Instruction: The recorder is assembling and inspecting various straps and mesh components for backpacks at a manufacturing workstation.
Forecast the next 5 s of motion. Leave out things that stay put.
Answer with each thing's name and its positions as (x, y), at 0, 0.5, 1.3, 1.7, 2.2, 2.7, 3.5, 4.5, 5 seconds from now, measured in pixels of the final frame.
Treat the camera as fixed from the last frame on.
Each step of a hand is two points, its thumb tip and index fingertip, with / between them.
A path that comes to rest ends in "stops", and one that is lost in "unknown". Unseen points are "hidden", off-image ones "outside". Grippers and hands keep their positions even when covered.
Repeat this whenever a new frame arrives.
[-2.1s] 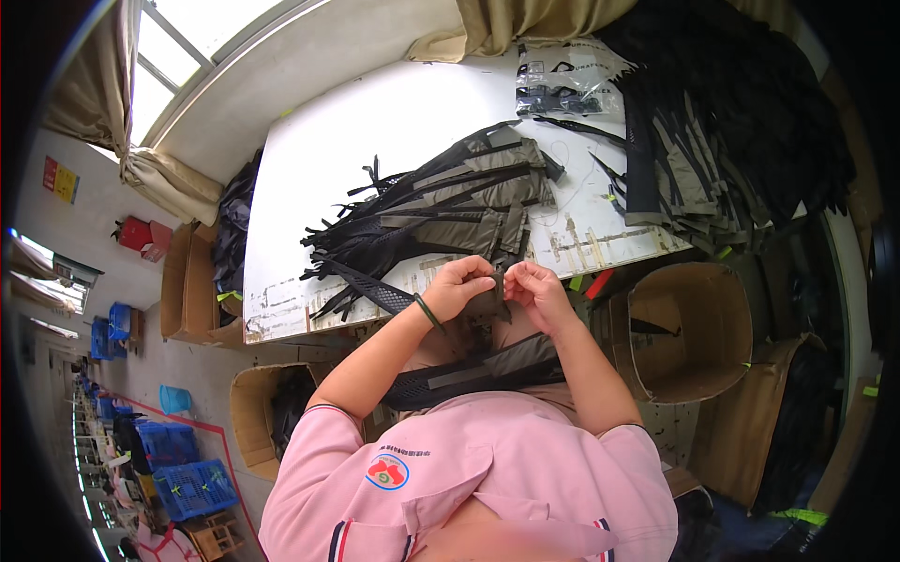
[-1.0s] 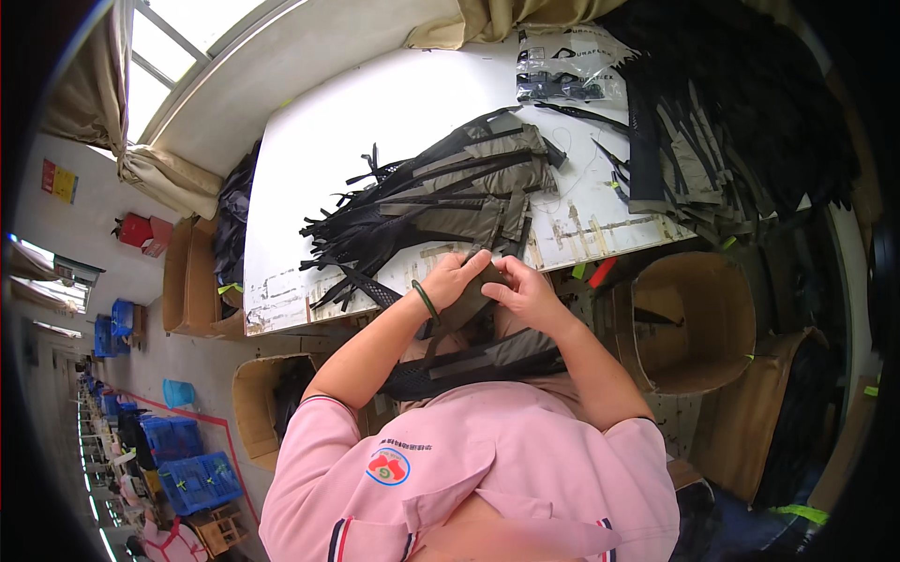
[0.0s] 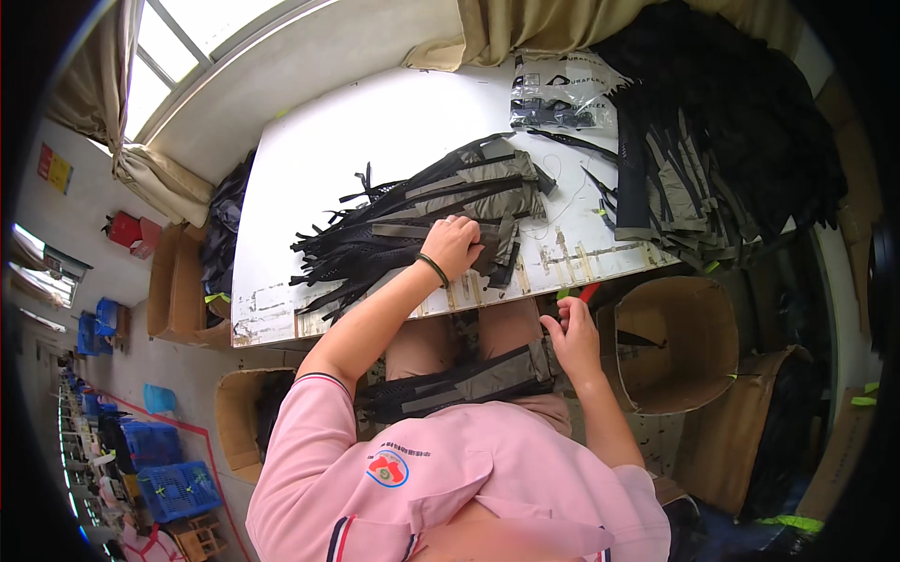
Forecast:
olive and black mesh strap panel: (439, 242) (430, 312) (438, 316) (446, 324) (447, 332) (467, 377) stops
olive and black mesh strap panel: hidden hidden hidden hidden hidden (436, 234) (467, 265) (438, 276) (453, 299)
left hand: (479, 248)/(471, 242) (497, 288)/(482, 282) (489, 299)/(493, 293) (483, 283)/(488, 275) (491, 286)/(488, 297) (406, 392)/(406, 379) (501, 270)/(496, 254) (495, 296)/(492, 287) (481, 267)/(487, 260)
right hand: (538, 327)/(561, 315) (513, 286)/(512, 264) (511, 287)/(501, 283) (504, 298)/(499, 293) (495, 295)/(504, 295) (539, 375)/(554, 372) (519, 263)/(537, 238) (512, 276)/(506, 280) (499, 282)/(496, 278)

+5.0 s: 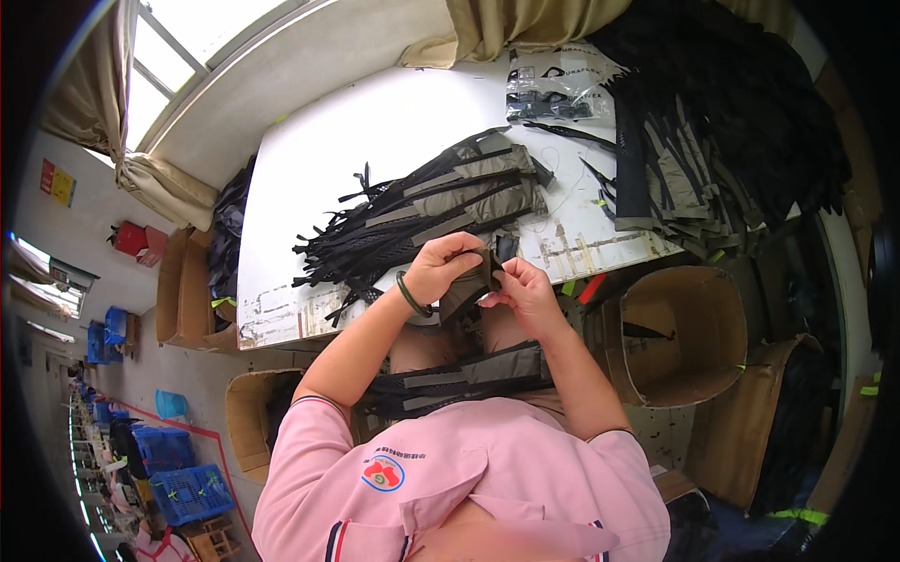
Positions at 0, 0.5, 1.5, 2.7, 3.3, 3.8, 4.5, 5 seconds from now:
olive and black mesh strap panel: (453, 295) (449, 311) (473, 351) hidden hidden hidden hidden hidden
olive and black mesh strap panel: hidden hidden (468, 229) (478, 335) (462, 337) (460, 343) (478, 346) (472, 347)
thin metal threading tool: (487, 296) (519, 286) hidden hidden hidden (522, 290) hidden hidden
left hand: (478, 262)/(484, 255) (494, 262)/(491, 276) (447, 244)/(455, 221) (506, 321)/(488, 317) (485, 305)/(492, 300) (493, 307)/(490, 311) (465, 365)/(455, 350) (440, 241)/(440, 235)
right hand: (497, 277)/(495, 273) (497, 274)/(507, 276) (546, 286)/(561, 275) (510, 290)/(520, 288) (503, 333)/(491, 327) (522, 293)/(523, 286) (549, 316)/(559, 323) (538, 293)/(542, 290)

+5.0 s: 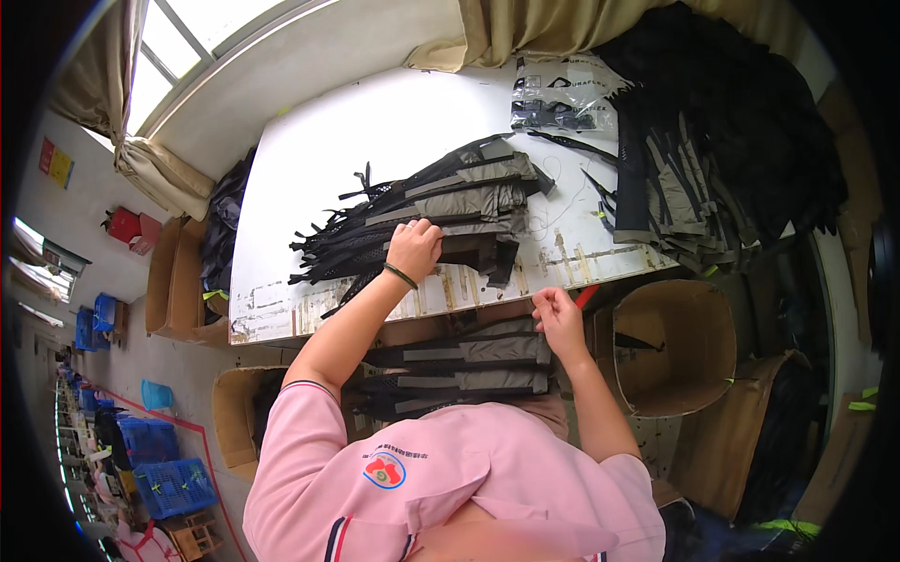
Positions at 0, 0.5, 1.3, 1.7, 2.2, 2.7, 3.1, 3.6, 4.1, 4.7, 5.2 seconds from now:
olive and black mesh strap panel: (443, 247) (476, 339) (472, 368) (473, 378) (464, 359) (467, 357) (464, 360) (470, 376) (479, 369) (469, 379) hidden
olive and black mesh strap panel: hidden hidden hidden hidden hidden hidden hidden hidden (422, 246) (432, 259) (444, 319)
thin metal threading tool: hidden (533, 292) hidden hidden hidden hidden (518, 319) hidden hidden hidden hidden
left hand: (439, 244)/(439, 238) (453, 366)/(456, 358) (503, 333)/(489, 329) (509, 348)/(495, 341) (485, 315)/(493, 311) (488, 314)/(496, 307) (501, 328)/(498, 328) (517, 344)/(505, 344) (479, 390)/(464, 376) (456, 266)/(454, 264) (484, 346)/(481, 343)
right hand: (535, 300)/(539, 297) (525, 305)/(528, 292) (510, 315)/(512, 309) (510, 319)/(513, 330) (513, 345)/(507, 340) (512, 338)/(513, 330) (520, 325)/(530, 320) (499, 318)/(510, 314) (554, 342)/(560, 344) (535, 304)/(538, 299) (521, 305)/(522, 304)

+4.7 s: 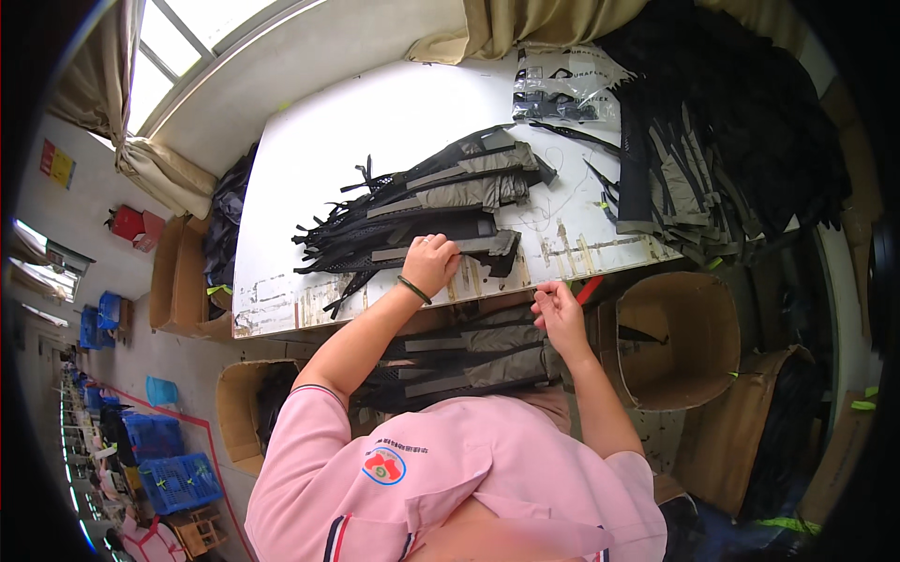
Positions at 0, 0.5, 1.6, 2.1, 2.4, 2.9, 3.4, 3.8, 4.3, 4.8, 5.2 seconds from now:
olive and black mesh strap panel: (433, 250) (445, 310) (472, 324) (490, 330) (489, 353) (479, 338) (468, 335) (465, 339) (471, 336) (471, 345) (471, 345)
bunch of olive and black mesh strap panels: hidden hidden hidden hidden hidden hidden hidden (438, 193) (438, 193) (433, 191) (427, 246)
left hand: (457, 258)/(455, 255) (485, 337)/(482, 334) (528, 317)/(516, 310) (525, 308)/(505, 303) (522, 330)/(508, 323) (501, 304)/(511, 301) (499, 303)/(495, 311) (493, 293)/(495, 314) (453, 324)/(444, 313) (420, 208)/(428, 173) (418, 277)/(430, 236)
right hand: (536, 295)/(540, 290) (523, 296)/(524, 295) (533, 326)/(545, 304) (527, 295)/(536, 294) (534, 296)/(536, 307) (523, 331)/(515, 325) (552, 292)/(558, 286) (522, 296)/(527, 283) (553, 357)/(565, 356) (546, 313)/(555, 303) (523, 270)/(527, 271)

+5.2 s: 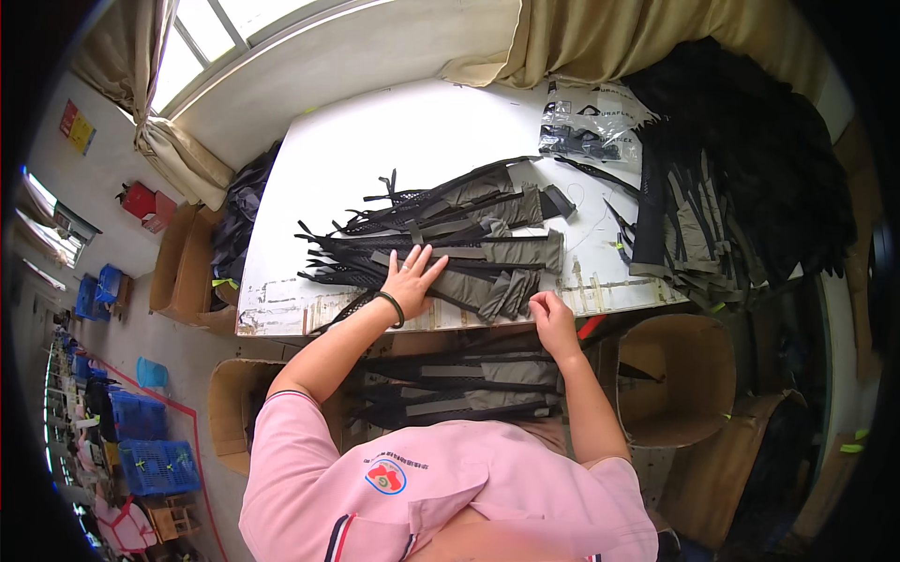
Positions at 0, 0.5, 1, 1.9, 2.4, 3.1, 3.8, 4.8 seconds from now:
bunch of olive and black mesh strap panels: (443, 270) (423, 270) stops
olive and black mesh strap panel: (478, 251) (471, 254) (467, 284) (478, 299) (509, 321) (500, 313) (505, 353) (477, 367)
left hand: (429, 299)/(446, 260) (455, 292)/(443, 249) (534, 293)/(517, 284) (531, 331)/(520, 317) (517, 307)/(526, 302) (520, 299)/(509, 295) (429, 367)/(419, 349) (518, 277)/(513, 261)
right hand: (534, 302)/(537, 303) (540, 253)/(554, 236) (537, 294)/(549, 275) (542, 296)/(540, 308) (525, 334)/(513, 308) (524, 315)/(535, 303) (596, 325)/(595, 330) (516, 271)/(534, 246)

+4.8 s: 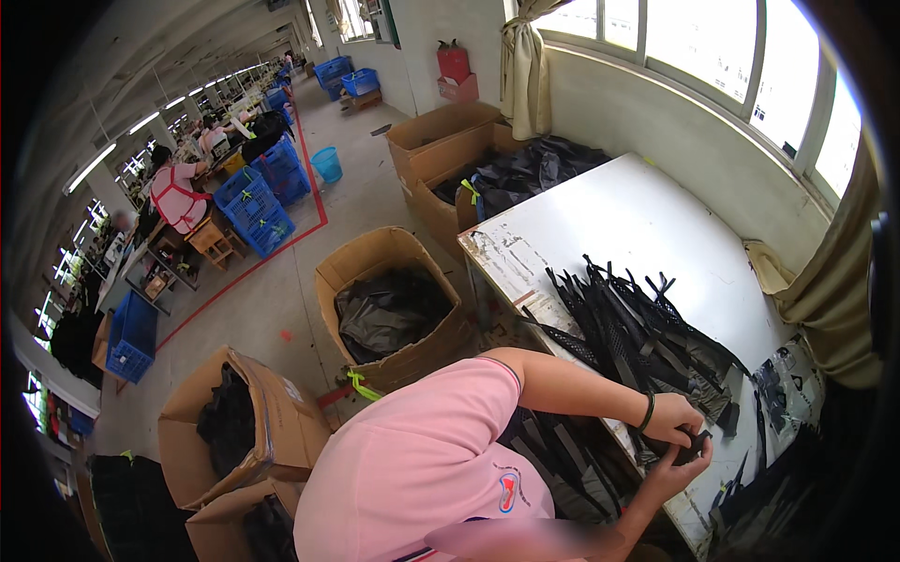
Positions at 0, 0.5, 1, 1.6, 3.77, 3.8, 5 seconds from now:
olive and black mesh strap panel: (658, 421) (647, 424) (645, 430) (633, 438) (568, 485) stops
olive and black mesh strap panel: hidden hidden hidden hidden (650, 385) (649, 385) (640, 429)
thin metal threading tool: hidden (679, 481) hidden hidden hidden hidden (650, 459)
left hand: (684, 447)/(691, 434) (656, 471)/(660, 460) (647, 463)/(655, 459) (652, 452)/(659, 441) (675, 420)/(678, 413) (674, 421)/(676, 413) (675, 425)/(683, 428)
right hand: (688, 442)/(710, 441) (690, 461)/(686, 469) (667, 470)/(662, 467) (660, 468)/(664, 469) (680, 428)/(693, 423) (678, 428)/(689, 425) (662, 454)/(664, 450)

